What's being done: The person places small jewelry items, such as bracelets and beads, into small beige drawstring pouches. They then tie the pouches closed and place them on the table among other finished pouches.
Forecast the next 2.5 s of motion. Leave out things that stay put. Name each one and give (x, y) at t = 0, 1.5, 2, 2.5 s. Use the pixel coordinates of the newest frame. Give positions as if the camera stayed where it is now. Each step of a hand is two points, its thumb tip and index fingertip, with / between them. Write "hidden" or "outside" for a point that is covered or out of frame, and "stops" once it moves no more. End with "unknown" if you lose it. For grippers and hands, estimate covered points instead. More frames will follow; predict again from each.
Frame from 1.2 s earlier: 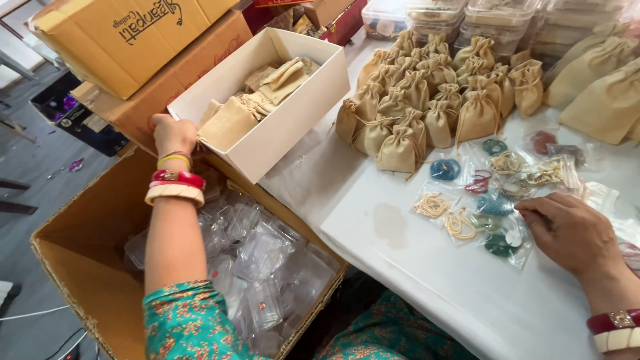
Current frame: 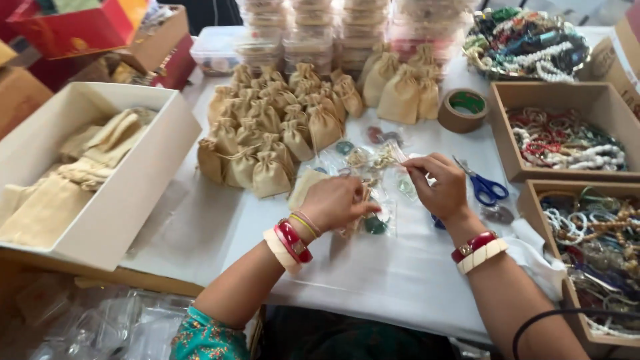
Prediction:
large flat beige drawstring pouch: (308, 188) (234, 214) stops
small beige drawstring pouch: hidden (362, 190) (353, 205) (367, 200)
left hand: (371, 199)/(354, 190) (378, 182)/(380, 177) (365, 184)/(375, 178) (377, 236)/(386, 179)
right hand: (408, 169)/(406, 164) (351, 187)/(343, 181) (371, 220)/(365, 216) (383, 216)/(374, 215)

